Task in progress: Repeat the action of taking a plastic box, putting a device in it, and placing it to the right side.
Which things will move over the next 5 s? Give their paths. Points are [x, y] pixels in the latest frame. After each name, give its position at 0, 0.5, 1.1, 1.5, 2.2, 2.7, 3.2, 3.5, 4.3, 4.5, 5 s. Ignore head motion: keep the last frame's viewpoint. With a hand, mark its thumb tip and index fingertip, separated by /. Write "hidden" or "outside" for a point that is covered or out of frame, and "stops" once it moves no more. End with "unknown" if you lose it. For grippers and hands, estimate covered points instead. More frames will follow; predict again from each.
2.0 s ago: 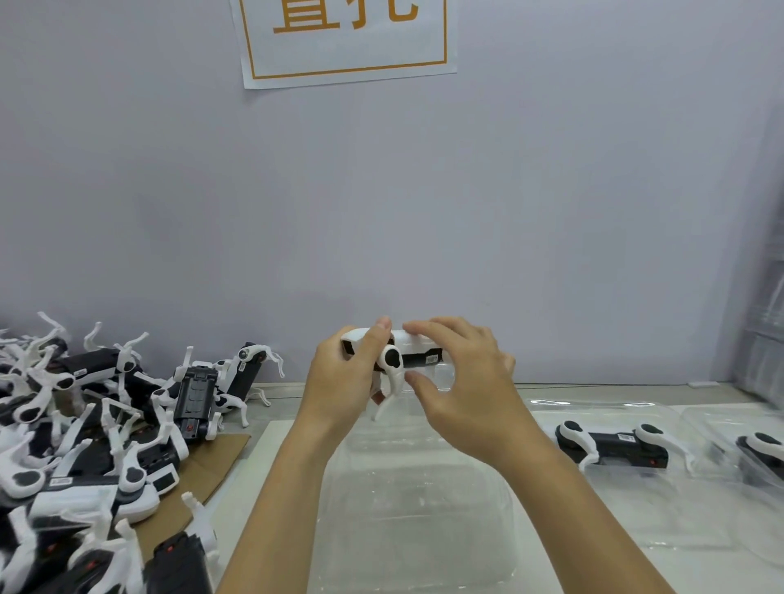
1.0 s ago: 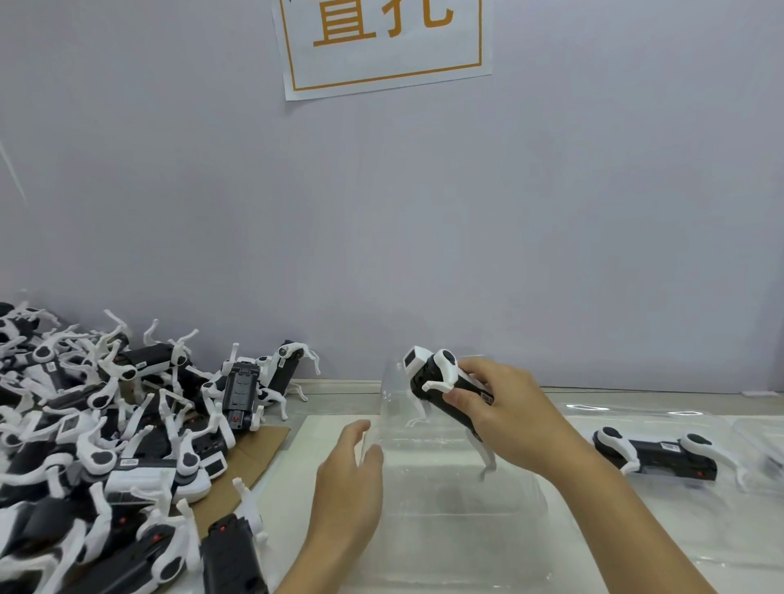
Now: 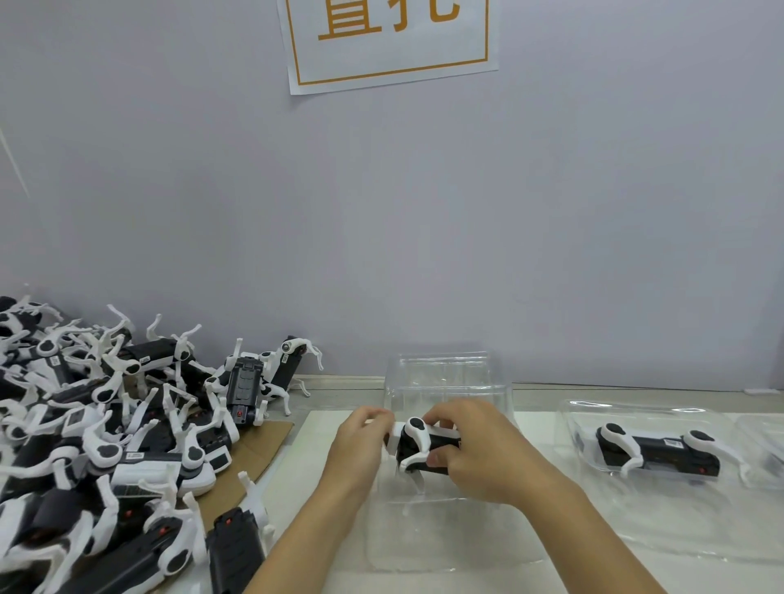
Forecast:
black and white robot dog toy: [439, 446] [440, 447] [441, 452] [440, 456] [437, 466] [435, 467] [437, 469] [442, 471] [443, 461] stops
left hand: [388, 421]/[401, 418] [394, 428]/[405, 422] [397, 433]/[402, 419] [407, 441]/[401, 425] [388, 458]/[395, 434] [390, 463]/[393, 429] [425, 456]/[409, 442] [424, 455]/[404, 443] [422, 453]/[404, 444] [425, 453]/[406, 443] [422, 432]/[404, 443]
right hand: [427, 450]/[416, 430] [428, 452]/[417, 436] [430, 455]/[421, 456] [429, 459]/[416, 434] [426, 468]/[414, 436] [422, 473]/[412, 439] [420, 477]/[413, 444] [437, 451]/[427, 417] [467, 436]/[467, 434] [469, 441]/[471, 434] [469, 452]/[476, 441]

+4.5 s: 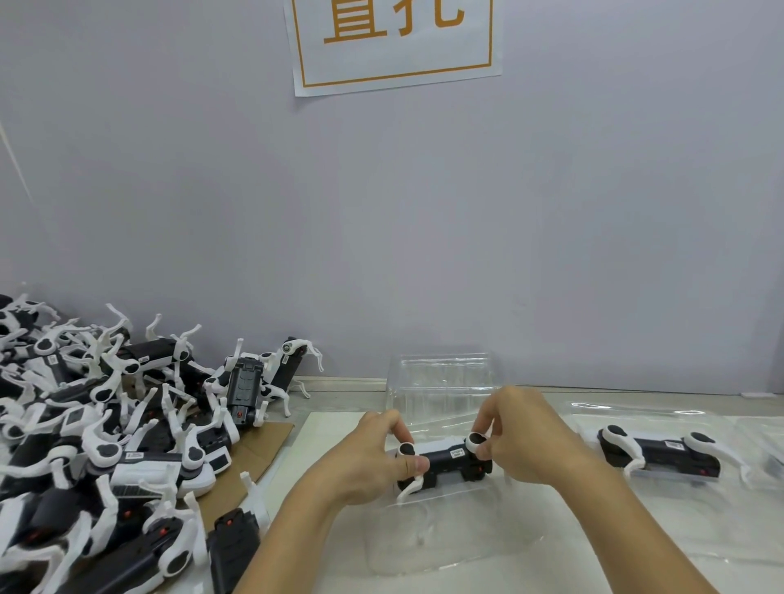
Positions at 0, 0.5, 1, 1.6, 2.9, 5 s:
black and white robot dog toy: [445, 463] [446, 465] [431, 466] [428, 464] [481, 447] hidden
clear plastic blister tray: [453, 500] [454, 502] [449, 501] [450, 499] [492, 482] hidden
left hand: [427, 454]/[408, 444] [425, 433]/[406, 444] [393, 415]/[399, 419] [390, 427]/[401, 426] [409, 423]/[411, 441] unknown
right hand: [471, 442]/[473, 435] [471, 453]/[479, 442] [390, 441]/[389, 420] [389, 444]/[381, 434] [462, 425]/[470, 419] unknown

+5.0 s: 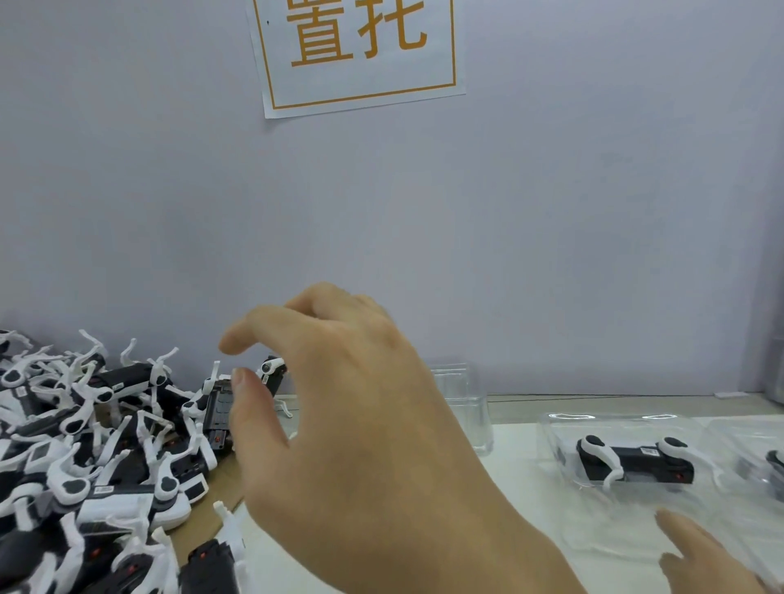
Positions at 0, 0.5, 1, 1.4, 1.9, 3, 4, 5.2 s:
stack of clear plastic trays: [459, 407] [459, 407] [459, 407] [416, 416] [442, 386] [449, 400] [434, 390] [339, 416]

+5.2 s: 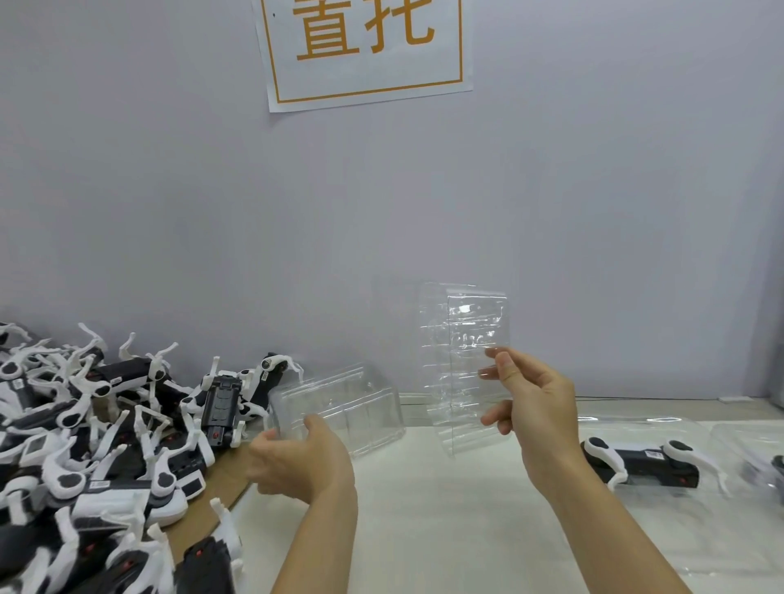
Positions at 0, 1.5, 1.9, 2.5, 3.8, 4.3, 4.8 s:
stack of clear plastic trays: [339, 414] [381, 412] stops
clear plastic blister tray: [466, 367] [473, 357] [437, 380] [417, 512] [429, 500] [436, 506] [443, 519]
black and white robot dog toy: [267, 382] [267, 382] [267, 382] [267, 382] [281, 376] [272, 325] [385, 301]
left hand: [310, 421]/[287, 432] [329, 415]/[338, 418] [315, 369]/[329, 362] [413, 459]/[419, 444] [273, 384]/[294, 367] [240, 297]/[252, 298] [332, 263]/[346, 257]
right hand: [498, 355]/[483, 351] [520, 362]/[493, 363] [467, 351]/[455, 365] [402, 517]/[407, 503] [409, 505]/[419, 502] [408, 504]/[421, 503] [440, 341]/[408, 374]

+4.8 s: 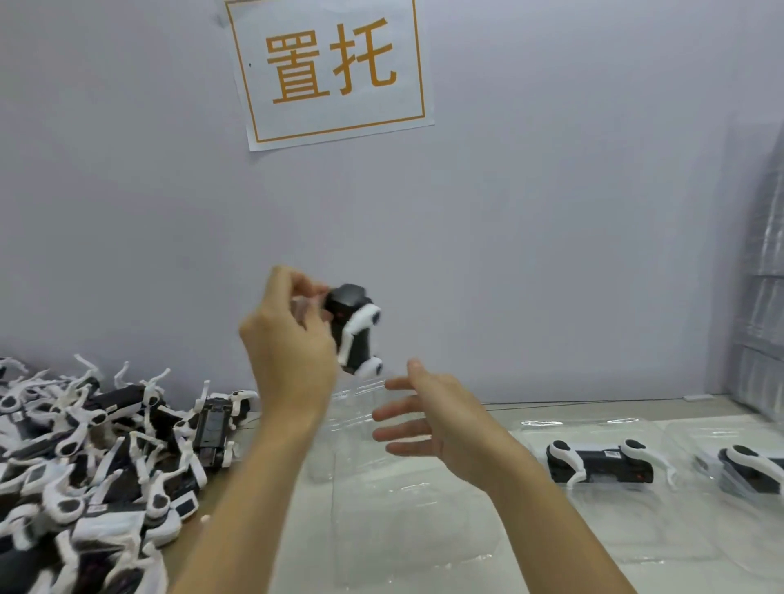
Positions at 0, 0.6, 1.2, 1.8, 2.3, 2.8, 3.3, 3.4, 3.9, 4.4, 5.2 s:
clear plastic blister tray: [419, 521] [419, 521] [419, 521] [419, 521] [435, 534] [418, 514] [419, 522] [420, 523] [422, 522] [421, 522] [417, 528]
black and white robot dog toy: [350, 328] [431, 421] [389, 433] [431, 387] [405, 452] [404, 472] [404, 480] [405, 481] [405, 490] [405, 490] [405, 496]
left hand: [305, 295]/[315, 291] [360, 402]/[367, 402] [343, 403]/[372, 411] [361, 468]/[354, 439] [375, 484]/[384, 446] [355, 486]/[358, 440] [360, 459]/[364, 452] [364, 460]/[369, 460] [361, 476]/[362, 461] [363, 478]/[362, 460] [367, 472]/[380, 471]
right hand: [407, 359]/[381, 391] [429, 397]/[409, 398] [393, 417]/[376, 438] [421, 395]/[425, 375] [408, 458]/[398, 452] [412, 478]/[399, 461] [399, 485]/[386, 460] [401, 485]/[387, 463] [396, 489]/[391, 457] [396, 489]/[392, 455] [398, 495]/[395, 460]

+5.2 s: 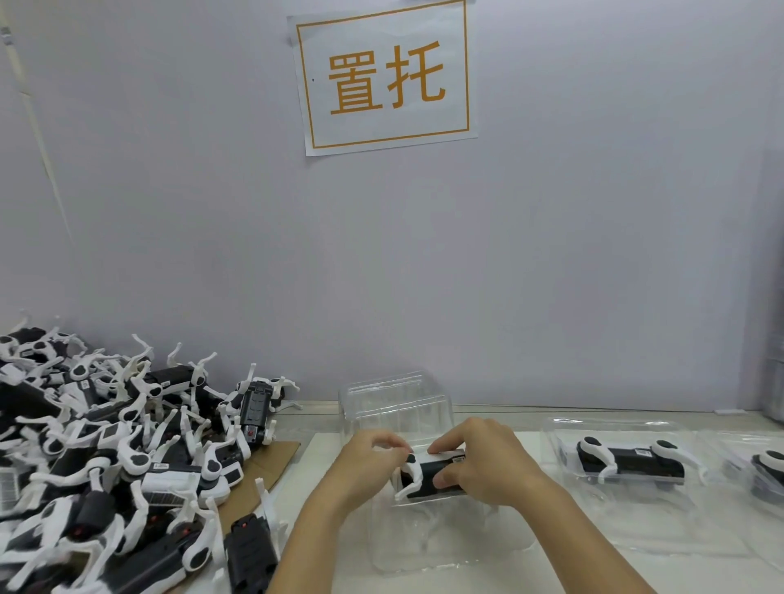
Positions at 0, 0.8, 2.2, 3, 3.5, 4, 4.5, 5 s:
left hand: [404, 452]/[417, 453] [420, 467]/[419, 455] [421, 455]/[410, 455] [423, 452]/[413, 452] [378, 427]/[391, 429] [380, 431]/[390, 430] [383, 439]/[389, 431] [385, 440]/[389, 431]
right hand: [432, 477]/[428, 446] [432, 475]/[428, 443] [468, 449]/[479, 449] [462, 446]/[458, 438] [391, 455]/[397, 473] [412, 445]/[400, 442] [465, 440]/[454, 429] [405, 447]/[402, 456]

